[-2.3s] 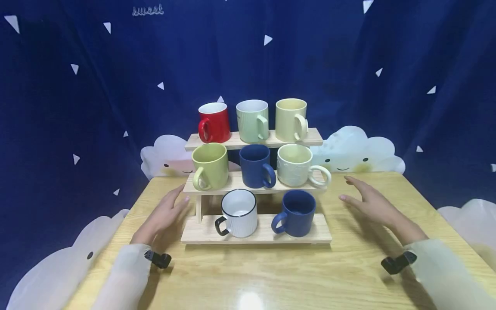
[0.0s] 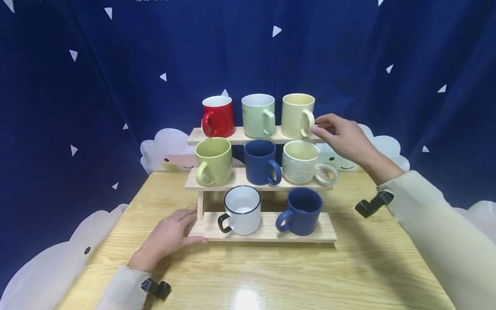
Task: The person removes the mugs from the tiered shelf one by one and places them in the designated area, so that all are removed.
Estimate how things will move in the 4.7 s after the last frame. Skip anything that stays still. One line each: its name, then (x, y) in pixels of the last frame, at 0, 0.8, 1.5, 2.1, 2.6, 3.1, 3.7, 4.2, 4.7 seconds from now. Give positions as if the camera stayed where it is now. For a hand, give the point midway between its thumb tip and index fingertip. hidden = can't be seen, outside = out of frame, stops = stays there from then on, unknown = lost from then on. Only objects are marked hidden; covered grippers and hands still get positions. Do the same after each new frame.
pale yellow mug: (298, 116) (297, 117) (300, 118) (311, 114) (340, 108) (355, 118) (367, 136) (374, 150) (364, 161)
right hand: (316, 126) (310, 122) (315, 123) (328, 119) (354, 117) (371, 126) (380, 145) (385, 159) (377, 170)

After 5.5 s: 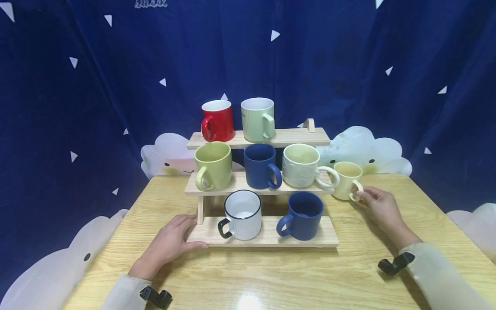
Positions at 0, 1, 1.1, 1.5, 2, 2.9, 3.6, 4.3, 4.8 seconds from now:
pale yellow mug: (346, 181) (341, 183) (341, 183) (337, 184) stops
right hand: (359, 190) (352, 192) (353, 191) (362, 184) (360, 171) (328, 147) (293, 138) (274, 129) (270, 126)

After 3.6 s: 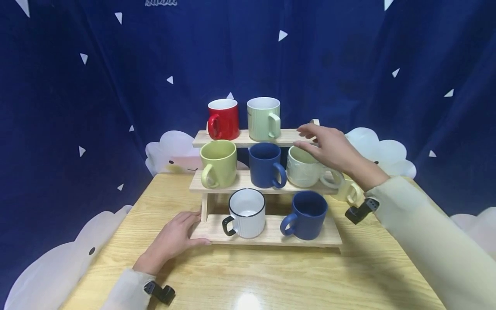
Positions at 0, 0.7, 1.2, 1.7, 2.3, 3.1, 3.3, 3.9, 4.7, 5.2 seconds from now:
mint green ribbed mug: (263, 119) (263, 119) (263, 119) (266, 119) (267, 119) (279, 120) (286, 120) (307, 118) (340, 109) (362, 115)
right hand: (298, 137) (280, 128) (276, 125) (283, 123) (288, 122) (304, 120) (311, 121) (334, 118) (368, 113) (390, 120)

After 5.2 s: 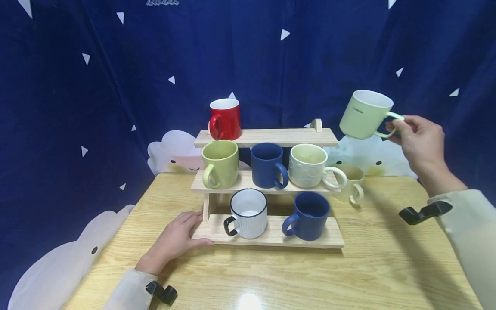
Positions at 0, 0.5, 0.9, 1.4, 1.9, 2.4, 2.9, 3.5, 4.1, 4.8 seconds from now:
mint green ribbed mug: (365, 115) (383, 130) (387, 144) (390, 159) (387, 171) (383, 178) (379, 183) stops
right hand: (394, 120) (409, 137) (413, 150) (413, 168) (411, 180) (404, 188) (400, 193) (395, 196) (393, 198) (389, 193)

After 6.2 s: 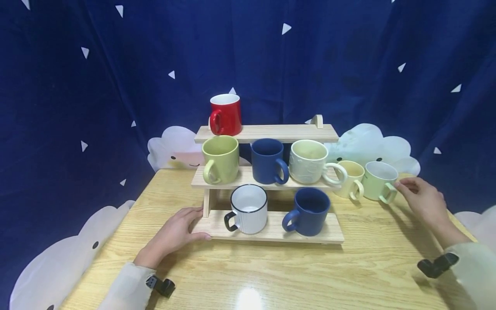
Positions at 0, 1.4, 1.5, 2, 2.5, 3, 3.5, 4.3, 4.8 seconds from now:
right hand: (400, 182) (331, 127) (322, 126) (281, 119) (245, 120) (224, 122) (216, 122) (220, 118) (236, 117)

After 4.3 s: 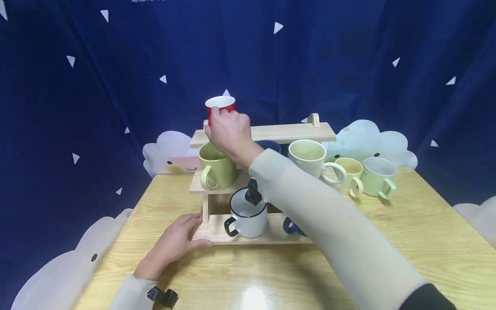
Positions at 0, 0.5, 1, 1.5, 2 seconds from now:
red mug with white interior: (221, 114) (222, 115) (226, 117) (228, 118) (232, 118)
right hand: (215, 121) (231, 120) (245, 119) (245, 119) (252, 120)

